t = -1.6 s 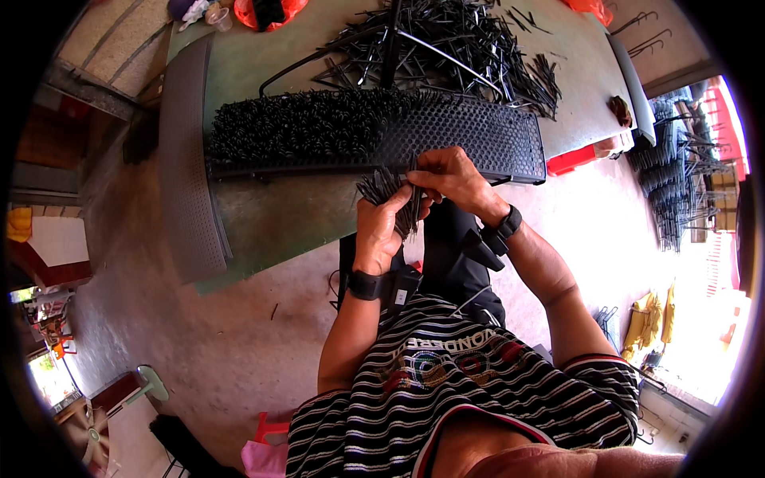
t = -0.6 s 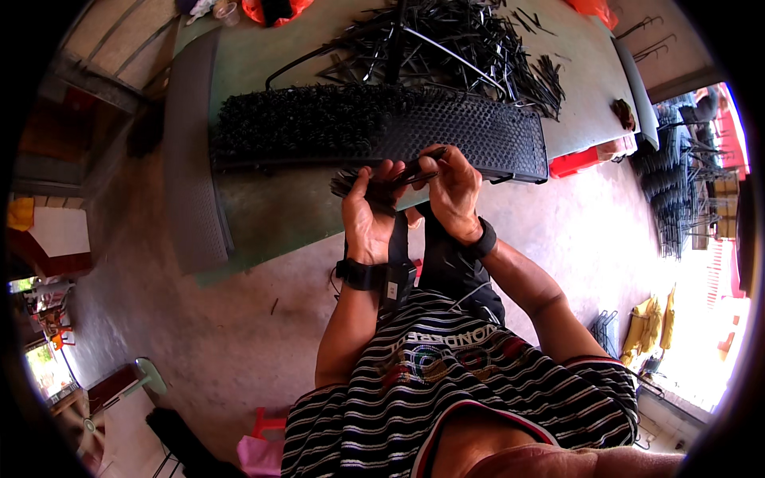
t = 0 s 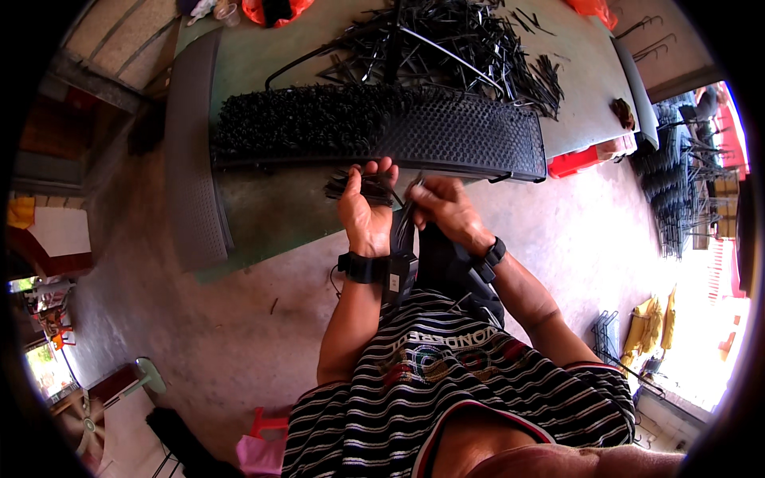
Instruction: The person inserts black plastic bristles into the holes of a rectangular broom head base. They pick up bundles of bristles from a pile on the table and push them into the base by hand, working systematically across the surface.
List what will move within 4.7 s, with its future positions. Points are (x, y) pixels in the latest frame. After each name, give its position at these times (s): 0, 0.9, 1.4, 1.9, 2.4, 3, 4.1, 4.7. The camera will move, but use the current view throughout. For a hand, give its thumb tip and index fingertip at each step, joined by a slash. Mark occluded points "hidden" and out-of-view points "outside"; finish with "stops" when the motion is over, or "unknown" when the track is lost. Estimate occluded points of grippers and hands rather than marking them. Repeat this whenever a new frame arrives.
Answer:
bundle of black plastic bristles: (362, 188) (385, 197) (388, 191) (381, 192) (379, 193) (375, 192) stops
left hand: (349, 167)/(359, 165) (402, 192)/(409, 184) (412, 189)/(409, 178) (400, 185)/(396, 179) (399, 187)/(394, 179) (399, 186)/(393, 177) (401, 186)/(396, 180) (392, 184)/(387, 179)
right hand: (415, 188)/(415, 201) (407, 181)/(415, 184) (424, 154)/(424, 156) (423, 123)/(431, 119) (427, 96)/(436, 85) (400, 141)/(409, 141) (414, 142)/(416, 145) (414, 104)/(419, 93)

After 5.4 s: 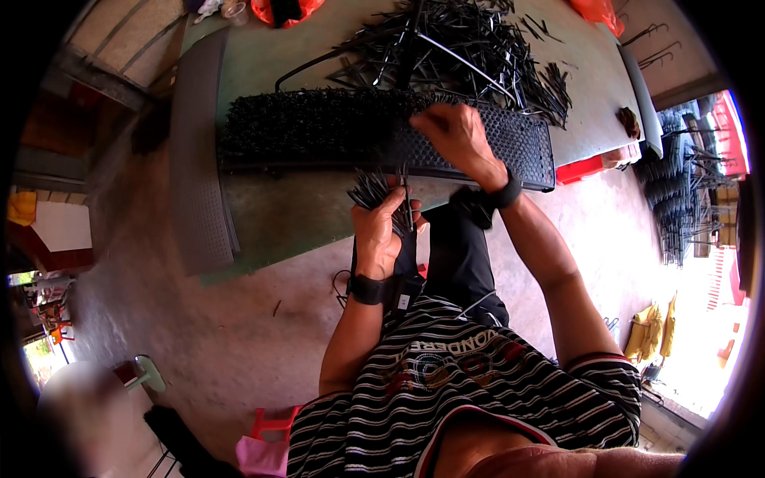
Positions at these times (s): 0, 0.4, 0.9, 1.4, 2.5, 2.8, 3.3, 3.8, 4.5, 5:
left hand: (402, 187)/(399, 181) (410, 189)/(407, 179) (403, 192)/(400, 183) (405, 190)/(401, 183) (400, 189)/(394, 182) (407, 188)/(399, 181) (399, 194)/(399, 184) (394, 188)/(392, 179) (396, 194)/(397, 185) (403, 198)/(410, 192)
right hand: (416, 129)/(417, 124) (434, 113)/(443, 106) (412, 124)/(416, 118) (434, 118)/(439, 110) (405, 125)/(405, 121) (409, 152)/(410, 161) (416, 120)/(421, 113) (406, 166)/(409, 168) (407, 126)/(416, 119) (401, 183)/(414, 190)

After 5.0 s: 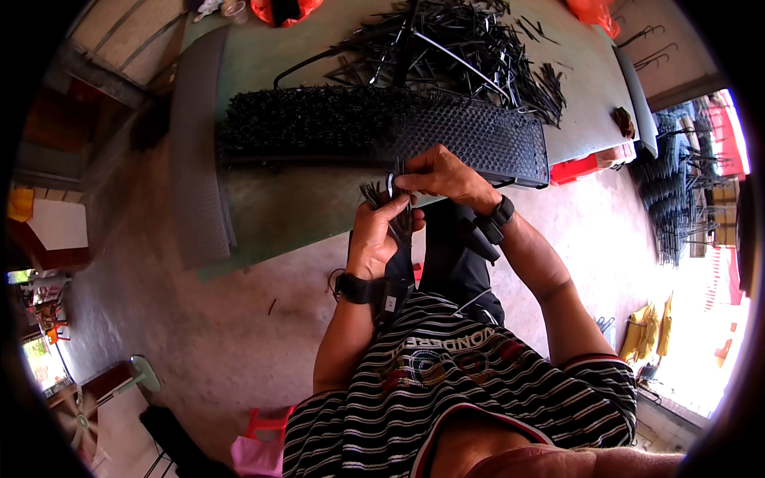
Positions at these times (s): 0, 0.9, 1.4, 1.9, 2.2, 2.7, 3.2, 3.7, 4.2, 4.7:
bundle of black plastic bristles: (386, 201) (382, 199) (367, 201) (365, 201) (375, 197) (365, 201) (405, 186) (400, 186) (403, 188) (403, 191)
left hand: (400, 192)/(407, 187) (405, 196)/(405, 188) (387, 196)/(387, 190) (387, 195)/(385, 189) (395, 193)/(393, 181) (385, 194)/(384, 184) (422, 185)/(426, 176) (411, 185)/(414, 180) (410, 187)/(404, 180) (408, 179)/(404, 170)
right hand: (398, 177)/(411, 184) (412, 162)/(413, 167) (406, 129)/(416, 117) (394, 142)/(401, 137) (408, 143)/(410, 138) (389, 143)/(392, 138) (443, 130)/(444, 128) (440, 99)/(447, 91) (419, 154)/(422, 161) (434, 139)/(429, 150)

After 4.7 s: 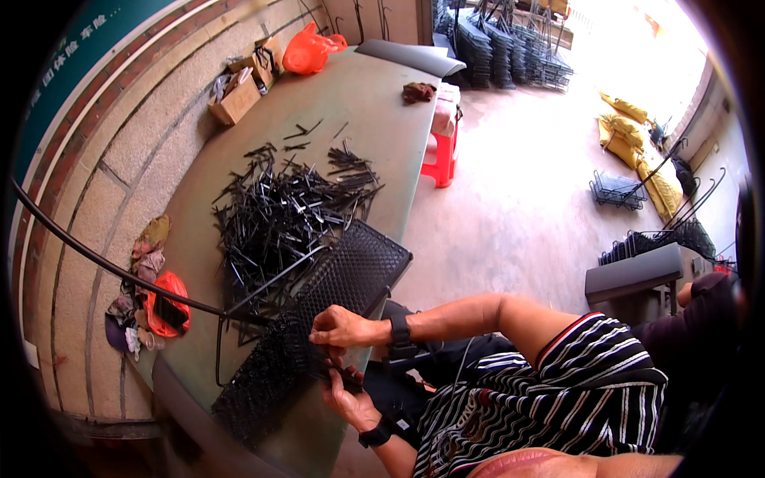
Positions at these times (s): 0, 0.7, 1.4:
right hand: (313, 337)/(320, 342) (305, 287)/(302, 279) (288, 290)/(284, 287)

